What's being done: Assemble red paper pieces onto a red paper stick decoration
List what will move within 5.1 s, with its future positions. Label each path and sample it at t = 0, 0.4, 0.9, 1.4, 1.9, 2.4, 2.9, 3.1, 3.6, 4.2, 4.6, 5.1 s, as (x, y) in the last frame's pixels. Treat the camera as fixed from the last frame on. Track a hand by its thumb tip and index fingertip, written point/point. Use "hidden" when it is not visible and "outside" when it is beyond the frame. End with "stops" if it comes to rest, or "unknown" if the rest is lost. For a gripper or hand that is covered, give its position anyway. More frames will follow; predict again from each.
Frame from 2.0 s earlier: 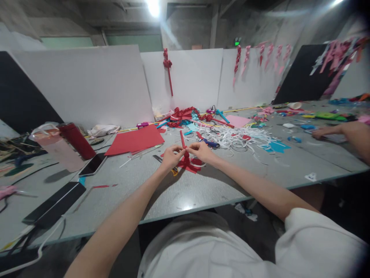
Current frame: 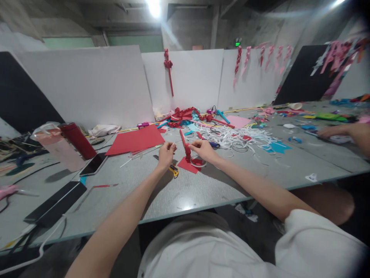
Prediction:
left hand: (175, 143)/(175, 147) (175, 144)/(176, 149) (175, 145)/(174, 154) (178, 144)/(179, 150) (181, 146)/(181, 149) (182, 146)/(181, 150) (176, 148)/(178, 156) (176, 145)/(178, 152) (185, 148)/(185, 153) (184, 149)/(184, 153) stops

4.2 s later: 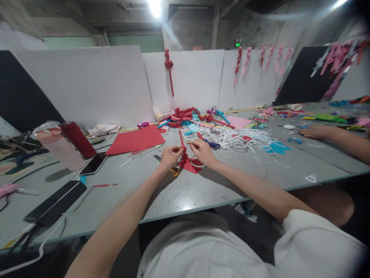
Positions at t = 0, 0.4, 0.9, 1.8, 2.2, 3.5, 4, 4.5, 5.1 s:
left hand: (184, 149)/(184, 153) (183, 148)/(183, 152) (182, 148)/(182, 152) (181, 146)/(178, 158) (191, 163)/(189, 164) (191, 167)/(191, 162) (191, 167)/(190, 161) (189, 167)/(189, 159) (187, 166)/(184, 157)
right hand: (190, 145)/(186, 145) (191, 145)/(189, 143) (192, 149)/(189, 149) (187, 153)/(190, 159) (190, 148)/(196, 159) (353, 145)/(315, 123) (368, 127)/(303, 113) outside/(304, 118) (204, 171)/(203, 170)

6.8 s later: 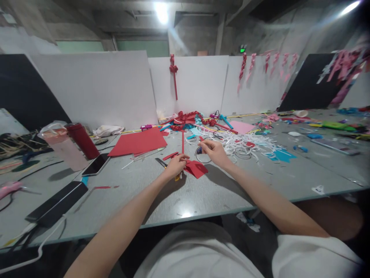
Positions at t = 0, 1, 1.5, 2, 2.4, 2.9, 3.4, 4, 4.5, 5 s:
thin white tape roll: (203, 155) (197, 157) (194, 154) (196, 152) (195, 151) (194, 150) (191, 150) (191, 151) (192, 151) (195, 148)
left hand: (185, 164)/(190, 160) (186, 166)/(184, 156) (184, 169)/(188, 163) (184, 168)/(187, 165) (184, 166)/(187, 165) (185, 159)/(189, 155) (191, 155)/(192, 156) (189, 156)/(192, 158) (189, 157)/(192, 157) (184, 155)/(187, 157)
right hand: (201, 144)/(198, 147) (197, 153)/(191, 148) (197, 154)/(189, 146) (198, 156)/(190, 142) (197, 155)/(190, 142) (196, 158)/(190, 142) (192, 160)/(188, 143) (193, 161)/(187, 144) (193, 162)/(187, 144) (195, 154)/(191, 140)

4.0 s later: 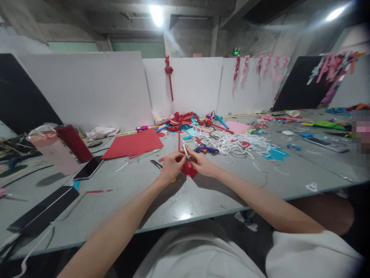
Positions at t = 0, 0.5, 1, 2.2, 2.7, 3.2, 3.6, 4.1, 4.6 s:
thin white tape roll: (187, 152) (188, 152) (191, 149) (194, 159) stops
small red paper piece: (187, 165) (188, 166) (185, 163) (183, 157) (183, 162) (184, 164) stops
left hand: (185, 157)/(188, 159) (185, 158)/(188, 158) (181, 156)/(183, 157) (180, 153)/(182, 154) (184, 153)/(186, 154) (184, 155)/(186, 154) stops
right hand: (189, 162)/(183, 145) (189, 162)/(183, 145) (191, 154)/(187, 141) (188, 156)/(187, 156) (188, 156)/(184, 149) (189, 157)/(184, 147) (189, 156)/(185, 147) (188, 155)/(191, 154) (187, 155)/(189, 155)

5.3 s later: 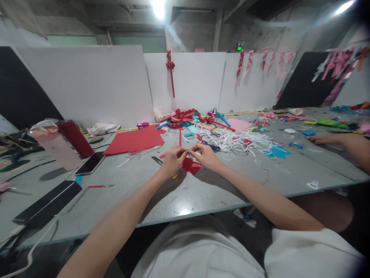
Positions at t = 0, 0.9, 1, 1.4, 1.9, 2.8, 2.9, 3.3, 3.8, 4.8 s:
small red paper piece: (187, 162) (187, 162) (187, 162) (183, 155) (184, 154) (184, 154) (184, 154) (184, 153) (184, 153) (187, 158)
left hand: (187, 152)/(189, 153) (186, 152)/(190, 153) (187, 152)/(190, 153) (184, 148)/(183, 151) (178, 146)/(179, 148) (177, 145)/(178, 148) (177, 145)/(178, 147) (177, 145)/(177, 147) (177, 145)/(177, 147) (187, 153)/(186, 154)
right hand: (189, 152)/(191, 153) (189, 153)/(191, 154) (189, 153)/(190, 154) (190, 152)/(188, 143) (191, 150)/(190, 145) (193, 150)/(191, 147) (193, 150)/(190, 148) (193, 149)/(190, 148) (193, 149)/(192, 149) (192, 154)/(190, 155)

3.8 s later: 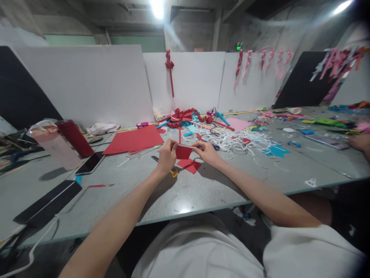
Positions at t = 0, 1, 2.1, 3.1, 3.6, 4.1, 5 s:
thin white tape roll: (199, 153) (197, 158) (195, 159) (199, 155) (199, 164) stops
small red paper piece: (184, 152) (186, 157) (185, 162) (185, 162) (185, 160) (187, 156) (189, 158)
left hand: (176, 144)/(177, 146) (186, 153)/(186, 153) (187, 155)/(188, 157) (187, 152)/(189, 153) (187, 151)/(187, 143) (183, 149)/(184, 147) (183, 150)/(183, 152)
right hand: (192, 148)/(191, 149) (192, 154)/(190, 154) (190, 156)/(189, 155) (195, 150)/(192, 142) (190, 151)/(192, 159) (192, 148)/(194, 151) (194, 150)/(193, 151)

